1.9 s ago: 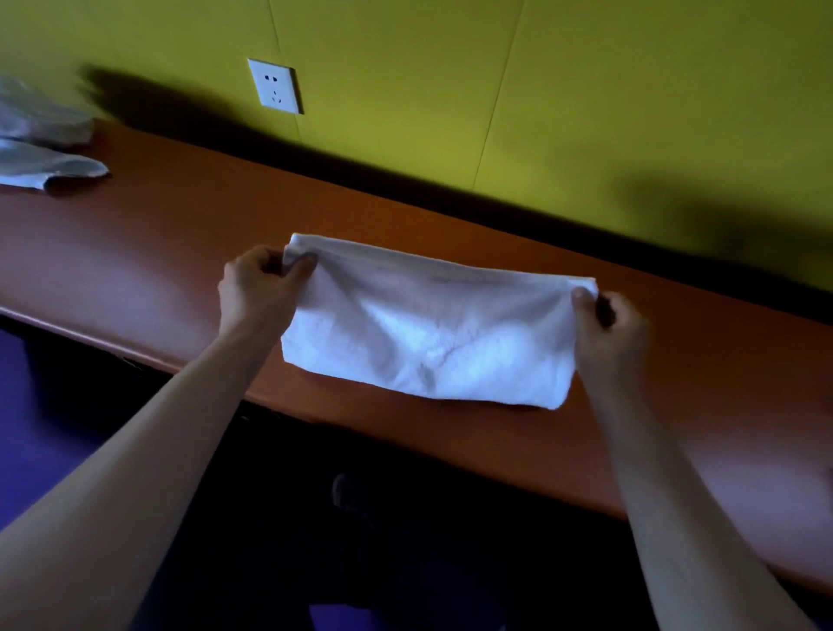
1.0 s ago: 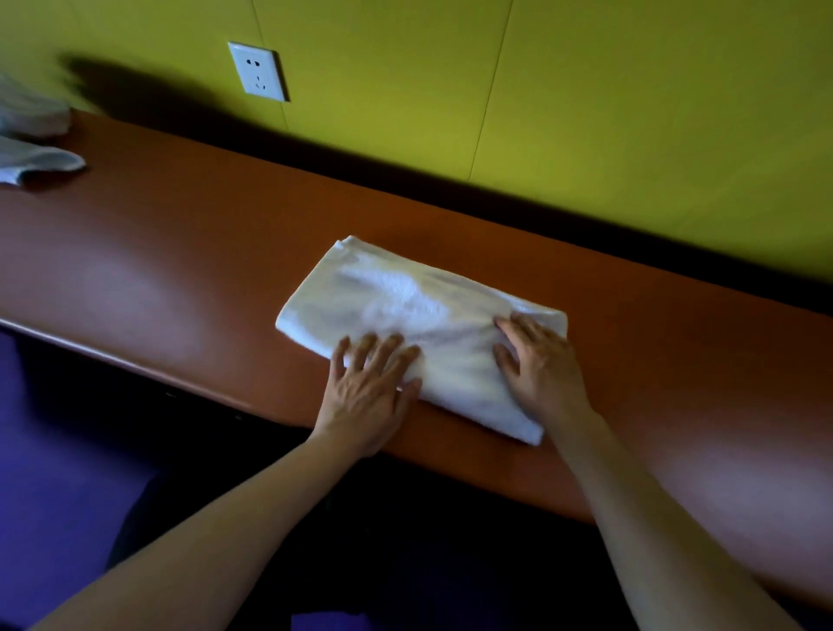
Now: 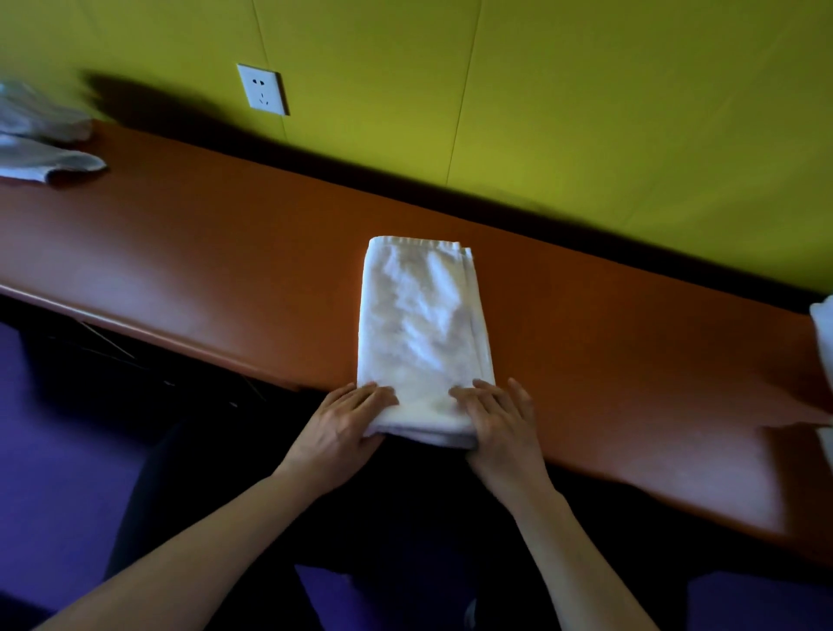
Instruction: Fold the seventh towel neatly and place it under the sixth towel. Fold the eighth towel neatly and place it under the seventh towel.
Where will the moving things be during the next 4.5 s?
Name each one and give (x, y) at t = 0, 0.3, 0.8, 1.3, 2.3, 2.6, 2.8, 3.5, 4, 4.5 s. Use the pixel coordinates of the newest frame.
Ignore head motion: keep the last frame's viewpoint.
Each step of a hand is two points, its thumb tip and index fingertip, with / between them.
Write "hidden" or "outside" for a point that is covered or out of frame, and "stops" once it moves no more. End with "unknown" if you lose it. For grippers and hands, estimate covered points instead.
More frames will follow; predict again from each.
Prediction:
small plain white towel: (420, 341) (408, 364) (408, 338) (405, 337) (584, 384) (768, 393) outside outside outside outside
left hand: (380, 428)/(393, 401) (354, 400)/(346, 396) (359, 320)/(346, 297) (344, 313)/(330, 299) (510, 355)/(499, 319) (658, 358)/(645, 312) (771, 375)/(755, 317) outside outside (819, 380)/(816, 330)
right hand: (460, 440)/(452, 399) (474, 429)/(476, 409) (465, 297)/(471, 310) (468, 316)/(494, 308) (630, 383)/(621, 390) (808, 402)/(814, 424) outside outside outside outside

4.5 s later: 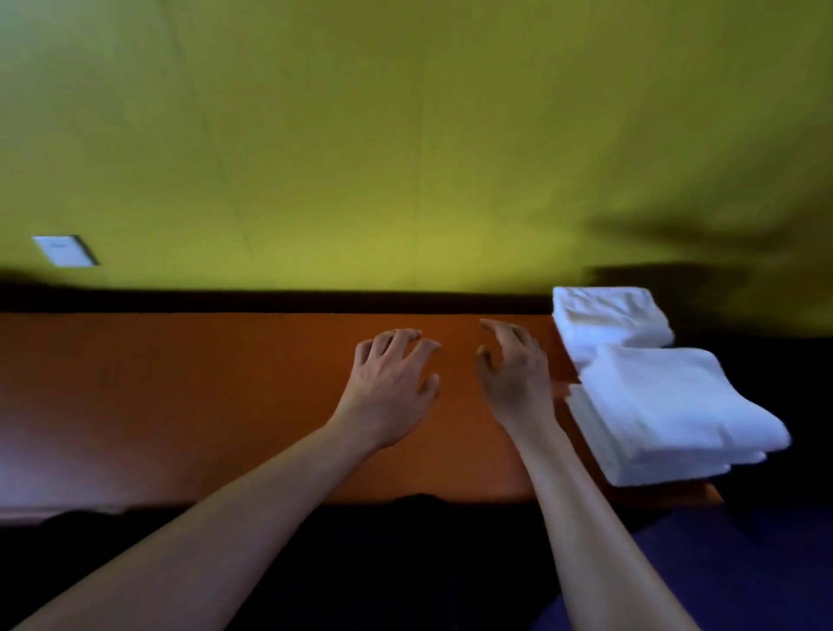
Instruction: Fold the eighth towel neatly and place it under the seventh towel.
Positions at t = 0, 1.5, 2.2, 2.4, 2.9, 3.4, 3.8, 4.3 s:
white towel with embossed lettering: outside outside outside outside (71, 405) (150, 396) (228, 424) (243, 434)
left hand: (437, 371)/(437, 338) outside outside outside/(1, 404) (104, 433)/(131, 424) (115, 405)/(132, 389) (147, 405)/(157, 399) (115, 421)/(130, 374)
right hand: (487, 352)/(484, 324) outside outside (22, 383)/(26, 366) (179, 380)/(174, 370) (266, 366)/(255, 357) (371, 360)/(369, 344) (281, 415)/(292, 404)

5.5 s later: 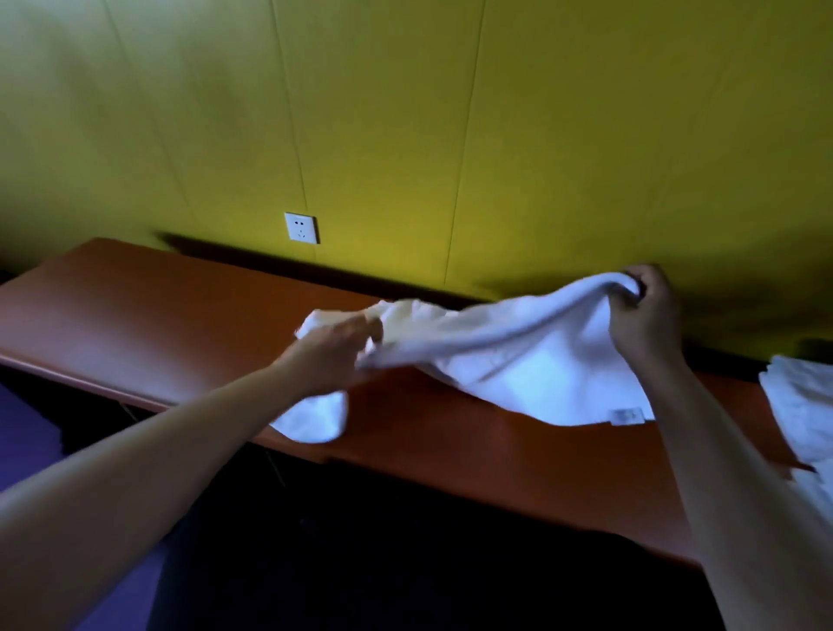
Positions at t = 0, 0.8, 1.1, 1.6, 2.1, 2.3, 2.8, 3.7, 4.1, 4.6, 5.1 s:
white towel with embossed lettering: (488, 349) (507, 387) (485, 381) (475, 354) (454, 366) (448, 375) (442, 378) (439, 409) (439, 409) (434, 403) (437, 398)
left hand: (384, 373)/(381, 344) (423, 377)/(424, 359) (351, 306)/(349, 297) (233, 242)/(239, 233) (164, 154)/(160, 148) (237, 201)/(227, 197) (329, 242)/(322, 238) (372, 379)/(361, 363) (381, 404)/(369, 374) (588, 559)/(605, 521) (623, 515)/(613, 507)
right hand: (617, 292)/(615, 282) (647, 323)/(636, 317) (684, 363)/(696, 357) (827, 346)/(810, 342) outside (812, 287)/(812, 284) (645, 288)/(647, 297) (582, 411)/(596, 399) (602, 449)/(621, 432) (630, 430)/(635, 426) (632, 402)/(646, 413)

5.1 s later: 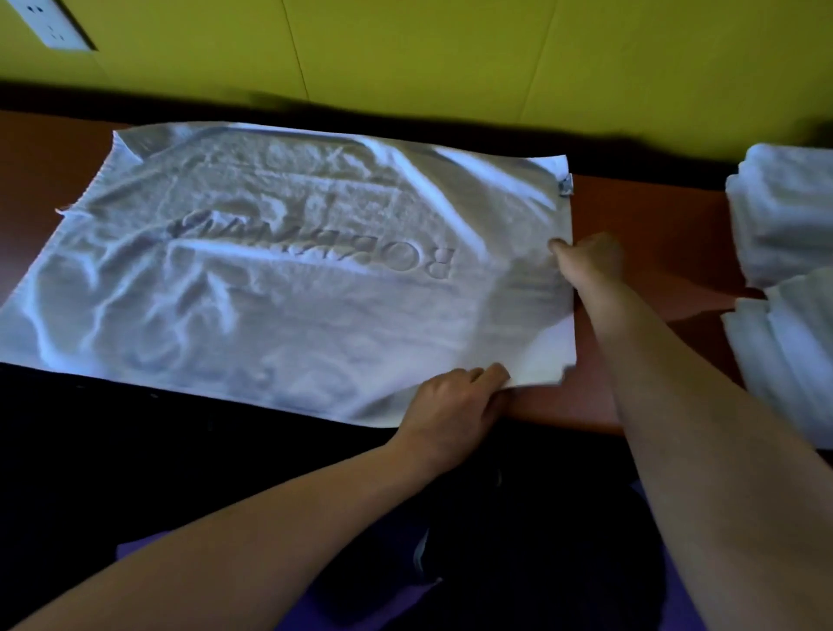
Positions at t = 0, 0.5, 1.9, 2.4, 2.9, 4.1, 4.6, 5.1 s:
white towel with embossed lettering: (325, 267) (314, 275) (278, 295) (290, 285) (352, 293) (367, 300) (344, 297) (330, 262)
left hand: (504, 397)/(496, 386) (418, 331)/(408, 357) outside (16, 338)/(3, 344) (107, 308)/(93, 319) (187, 153)/(184, 137) (185, 267)/(185, 244) (173, 379)/(128, 365)
right hand: (551, 241)/(569, 253) (538, 206)/(540, 216) (109, 119)/(111, 116) (210, 264)/(222, 235) (323, 256)/(322, 241) (293, 218)/(295, 195) (295, 231)/(309, 213) (371, 336)/(387, 305)

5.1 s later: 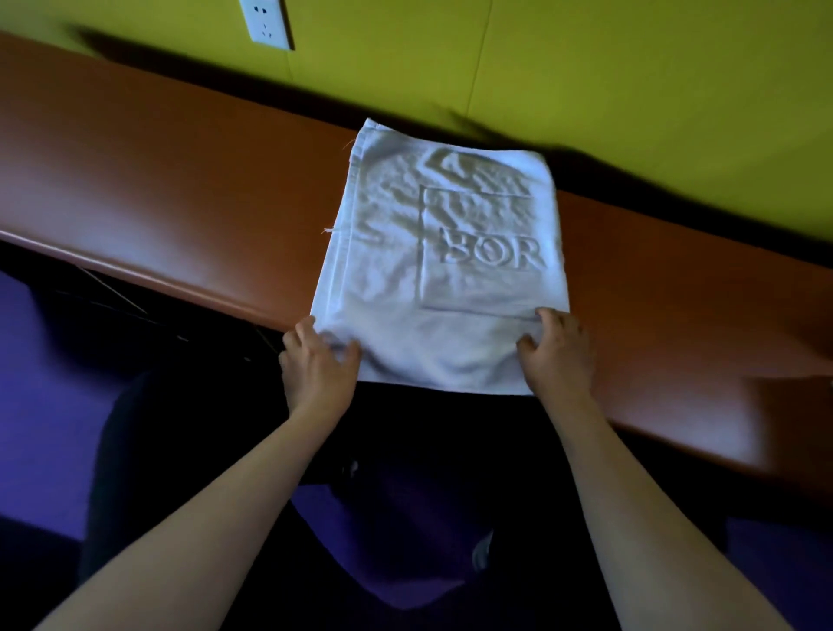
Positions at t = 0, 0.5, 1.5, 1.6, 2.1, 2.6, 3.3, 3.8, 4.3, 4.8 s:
white towel with embossed lettering: (442, 267) (442, 268) (447, 278) (446, 271) (441, 245) (440, 256) (387, 170) (379, 222) (403, 220) (617, 211)
left hand: (358, 347)/(318, 328) (316, 334)/(307, 341) (271, 268)/(280, 270) (291, 237)/(298, 236) (346, 148)/(337, 173) (427, 292)/(424, 262) (314, 253)/(315, 246) (355, 236)/(323, 216) (371, 231)/(356, 195) (573, 213)/(567, 160)
right hand: (525, 342)/(539, 318) (541, 358)/(559, 367) (625, 307)/(621, 297) (602, 264)/(602, 265) (544, 187)/(551, 200) (526, 251)/(544, 262) (361, 170)/(372, 162) (425, 214)/(436, 211) (441, 217)/(450, 220) (674, 223)/(678, 220)

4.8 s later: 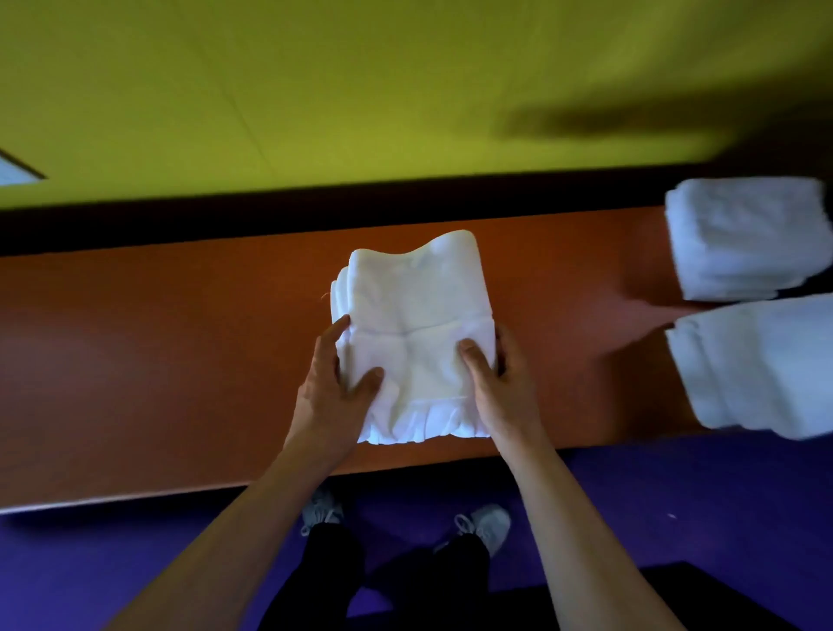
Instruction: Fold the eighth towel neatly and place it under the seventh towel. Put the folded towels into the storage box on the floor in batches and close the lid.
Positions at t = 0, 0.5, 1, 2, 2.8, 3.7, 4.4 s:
white towel with embossed lettering: (416, 341) (665, 367) (828, 285) (760, 223) stops
left hand: (375, 370)/(352, 319) (641, 390)/(625, 325) (792, 260)/outside (740, 226)/(729, 199) (778, 380)/(772, 337) (806, 371)/(768, 328) (815, 381)/(782, 333)
right hand: (465, 343)/(471, 327) (750, 374)/(751, 347) outside (831, 275)/outside outside/(819, 339) (830, 375)/(818, 325) (831, 388)/(832, 339)

